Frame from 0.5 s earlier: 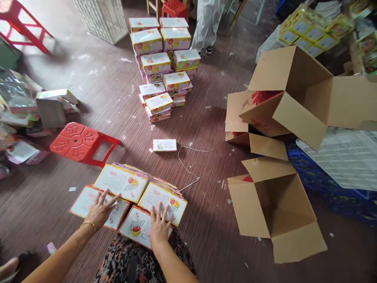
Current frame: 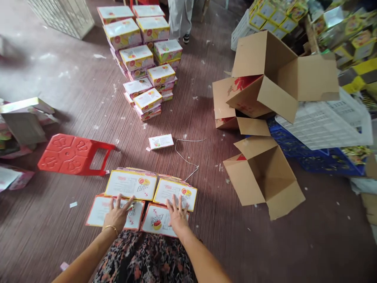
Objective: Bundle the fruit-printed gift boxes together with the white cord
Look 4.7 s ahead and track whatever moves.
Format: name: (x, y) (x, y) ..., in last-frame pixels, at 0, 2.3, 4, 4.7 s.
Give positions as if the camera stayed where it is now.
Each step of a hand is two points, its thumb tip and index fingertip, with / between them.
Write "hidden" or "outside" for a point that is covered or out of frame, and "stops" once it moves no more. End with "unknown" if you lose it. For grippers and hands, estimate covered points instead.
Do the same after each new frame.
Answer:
stack of yellow-edged fruit gift boxes: hidden (122, 159) (127, 129) (127, 129)
stack of orange-edged fruit gift boxes: hidden (111, 180) (109, 167) (108, 149)
stack of yellow-edged fruit gift boxes: (175, 194) (169, 173) (165, 152) (164, 150)
stack of orange-edged fruit gift boxes: (163, 220) (167, 199) (169, 174) (164, 170)
right hand: (168, 227)/(165, 200) (170, 191)/(161, 182) (169, 166)/(159, 160) (171, 165)/(159, 157)

